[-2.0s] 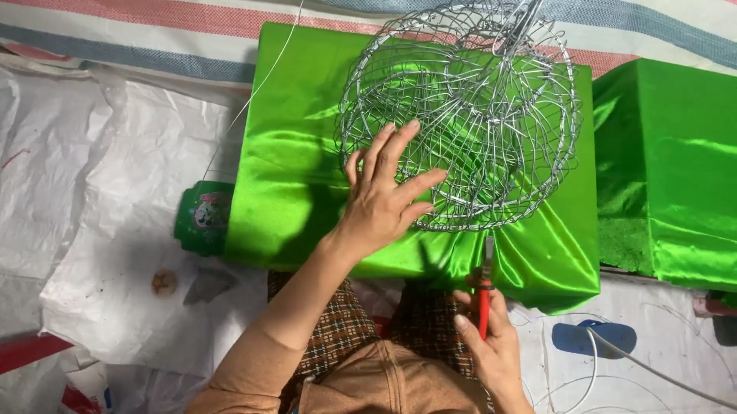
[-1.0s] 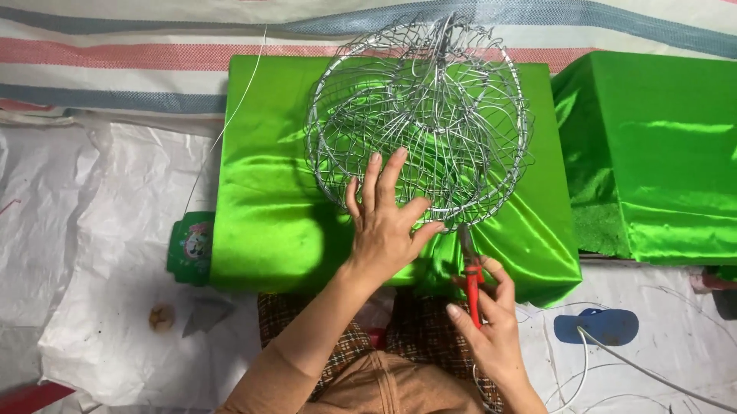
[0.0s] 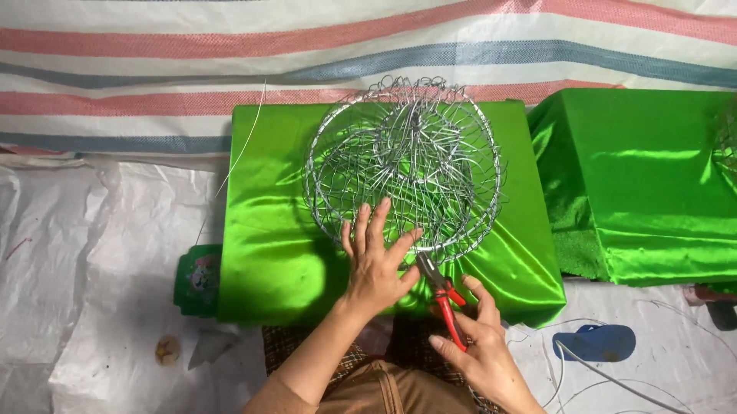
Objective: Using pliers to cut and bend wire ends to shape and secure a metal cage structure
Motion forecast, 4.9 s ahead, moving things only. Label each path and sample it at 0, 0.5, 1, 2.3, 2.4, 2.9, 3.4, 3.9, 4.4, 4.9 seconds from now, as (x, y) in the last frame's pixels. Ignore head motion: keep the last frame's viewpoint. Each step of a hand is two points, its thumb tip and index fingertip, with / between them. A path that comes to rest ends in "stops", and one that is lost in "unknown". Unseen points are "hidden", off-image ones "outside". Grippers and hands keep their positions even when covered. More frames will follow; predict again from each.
red-handled pliers: (442, 296) (443, 296) (457, 305) (432, 298) (431, 297) (428, 292) (437, 292) (468, 306) (455, 303) (451, 294)
left hand: (416, 260)/(419, 230) (421, 268)/(425, 227) (424, 268)/(421, 225) (411, 261)/(428, 225) (410, 261)/(428, 225) (400, 256)/(431, 225) (412, 260)/(432, 223) (432, 253)/(419, 226) (419, 256)/(415, 247) (420, 261)/(414, 252)
right hand: (431, 344)/(435, 317) (434, 357)/(427, 327) (456, 366)/(448, 340) (408, 347)/(428, 338) (409, 346)/(428, 333) (412, 335)/(434, 328) (433, 330)/(441, 325) (455, 363)/(450, 348) (443, 357)/(453, 342) (443, 336)/(457, 337)

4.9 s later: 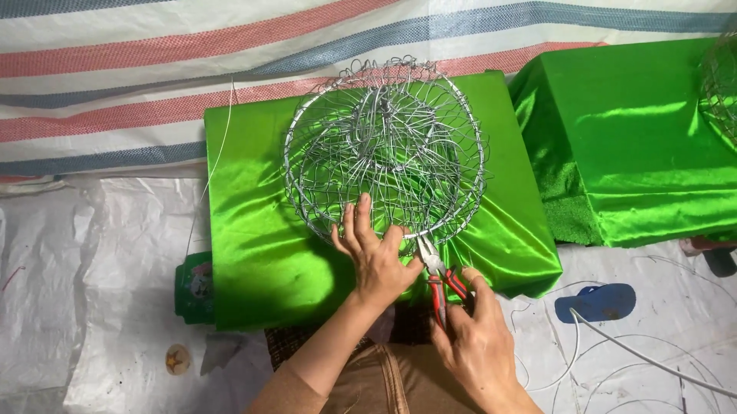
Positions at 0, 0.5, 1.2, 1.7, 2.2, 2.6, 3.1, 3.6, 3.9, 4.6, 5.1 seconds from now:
silver wire birdcage: (386, 155) (379, 158) (380, 164) (390, 166) (375, 178) (359, 174) (362, 180) (361, 176) (368, 169) stops
red-handled pliers: (441, 279) (463, 277) (455, 281) (479, 262) (494, 178) (478, 230) (423, 292) (399, 292) (396, 288) (407, 288) (424, 284)
left hand: (409, 249)/(402, 241) (421, 242)/(400, 236) (420, 254)/(403, 225) (342, 165)/(315, 129) (352, 191)/(318, 173) (353, 235)/(317, 208) (354, 233)/(317, 195) (333, 227)/(322, 199) (334, 238)/(301, 214) (334, 221)/(295, 183) (327, 214)/(286, 185)
right hand: (436, 322)/(451, 322) (444, 330)/(461, 319) (448, 331)/(460, 320) (460, 311)/(462, 310) (458, 217)/(468, 205) (449, 278)/(457, 281) (427, 348)/(424, 339) (400, 345)/(403, 334) (395, 349)/(396, 330) (408, 344)/(404, 327) (417, 339)/(416, 318)

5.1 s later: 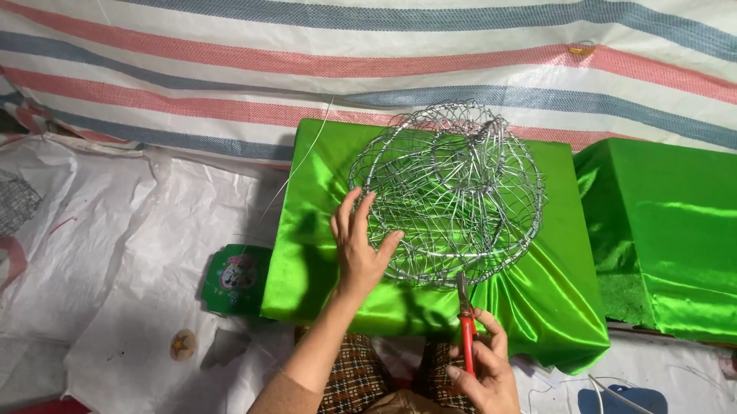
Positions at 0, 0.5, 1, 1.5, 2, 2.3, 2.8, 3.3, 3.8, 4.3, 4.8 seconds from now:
red-handled pliers: (466, 319) (479, 318) (485, 326) (482, 333) (475, 334) (501, 323) (539, 286) (539, 306) stops
left hand: (402, 227)/(374, 193) (454, 264)/(452, 256) (446, 258)/(450, 253) (431, 264)/(436, 240) (438, 262)/(441, 244) (438, 270)/(441, 259) (454, 311)/(439, 259) (460, 320)/(448, 262) (445, 217)/(414, 159) (438, 218)/(422, 164) (436, 218)/(424, 164)
right hand: (450, 372)/(451, 351) (457, 370)/(460, 347) (463, 377)/(464, 359) (464, 383)/(464, 362) (460, 388)/(459, 369) (469, 363)/(478, 356) (499, 288)/(522, 269) (478, 254)/(480, 252) (483, 255)/(483, 252) (482, 256)/(485, 252) (440, 209)/(476, 172)

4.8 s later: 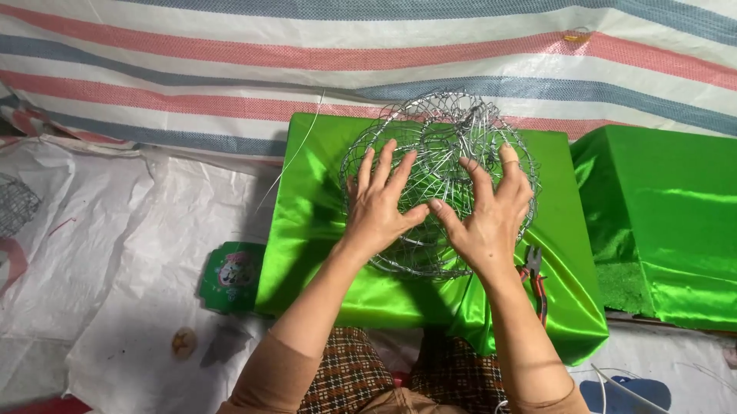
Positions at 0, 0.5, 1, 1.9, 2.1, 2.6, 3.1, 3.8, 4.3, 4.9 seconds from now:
silver wire birdcage: (441, 185) (440, 187) (446, 179) (436, 177) (455, 192) (460, 172) (459, 164) (461, 156) (454, 150) (457, 143)
left hand: (426, 207)/(412, 153) (419, 193)/(403, 145) (373, 178)/(355, 150) (378, 218)/(379, 182) (357, 204)/(372, 168) (344, 159)/(364, 125) (332, 161)/(354, 128) (390, 201)/(372, 145) (429, 242)/(462, 202) (437, 231)/(477, 201)
right hand: (429, 198)/(464, 160) (447, 204)/(481, 163) (523, 187)/(535, 171) (538, 128)/(544, 118) (598, 158)/(607, 142) (494, 273)/(502, 244) (477, 248)/(488, 235) (479, 235)/(507, 212) (484, 231)/(514, 201) (472, 218)/(528, 191)

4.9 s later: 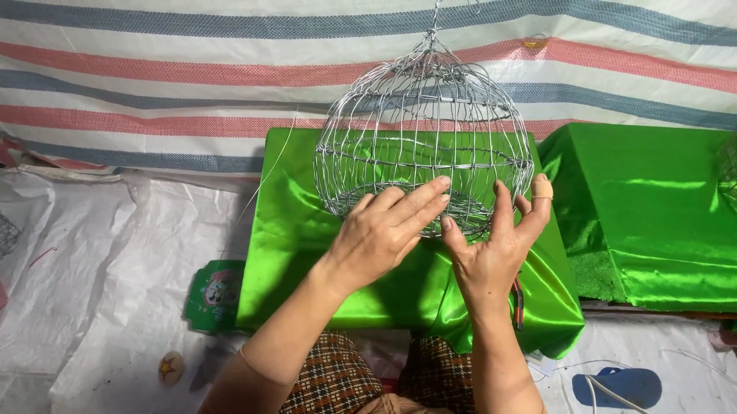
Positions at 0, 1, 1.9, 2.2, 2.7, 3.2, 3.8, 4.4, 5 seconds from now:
silver wire birdcage: (424, 143) (418, 135) (413, 175) (416, 186) (417, 187) (412, 208) (402, 223) (415, 227) (423, 233)
red-handled pliers: (517, 299) (517, 299) (517, 299) (517, 299) (523, 273) (545, 288) (448, 357) (443, 345) (432, 336)
left hand: (413, 226)/(446, 195) (435, 231)/(459, 186) (430, 283)/(439, 273) (422, 289)/(433, 281) (423, 289)/(439, 283) (418, 310)/(436, 310) (415, 338)/(420, 334) (400, 360)/(397, 337) (409, 346)/(407, 340)
right hand: (443, 212)/(494, 183) (451, 206)/(498, 158) (456, 265)/(475, 238) (500, 281)/(509, 269) (492, 285)/(505, 288) (541, 318)/(528, 296) outside/(441, 401) (469, 404)/(452, 389) (475, 394)/(460, 384)

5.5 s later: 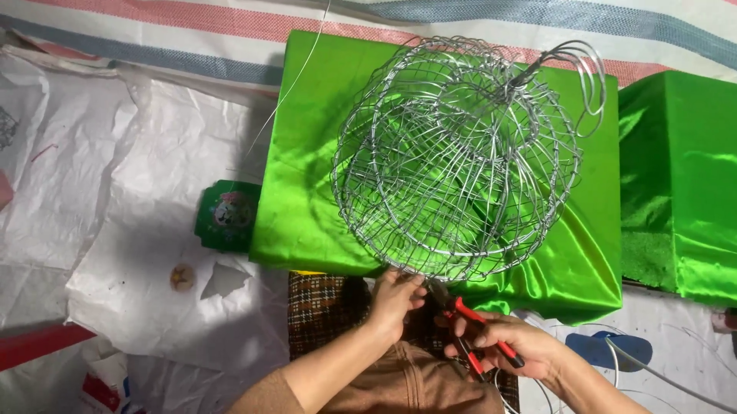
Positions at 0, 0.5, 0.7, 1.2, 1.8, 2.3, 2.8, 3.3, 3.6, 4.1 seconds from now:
silver wire birdcage: (456, 160) (455, 161) (455, 160) (456, 157) (455, 156) (463, 156) (466, 153) (481, 124) (490, 96) (492, 93)
red-handled pliers: (465, 320) (463, 319) (465, 319) (467, 323) (477, 334) (470, 319) (468, 320) (501, 344) (551, 349) (564, 342)
left hand: (420, 279)/(412, 270) (417, 288)/(389, 261) (416, 289)/(389, 261) (414, 289)/(391, 264) (419, 278)/(401, 266) (426, 281)/(409, 269) (425, 284)/(406, 261) (451, 256)/(448, 257) (454, 217)/(458, 220) (459, 208)/(464, 208)
right hand: (480, 341)/(461, 332) (482, 340)/(468, 335) (482, 334)/(469, 331) (483, 345)/(474, 340) (480, 361)/(470, 353) (482, 342)/(472, 341) (495, 335)/(479, 330) (507, 384)/(498, 368) (532, 331)/(542, 315) (592, 293)/(582, 268)

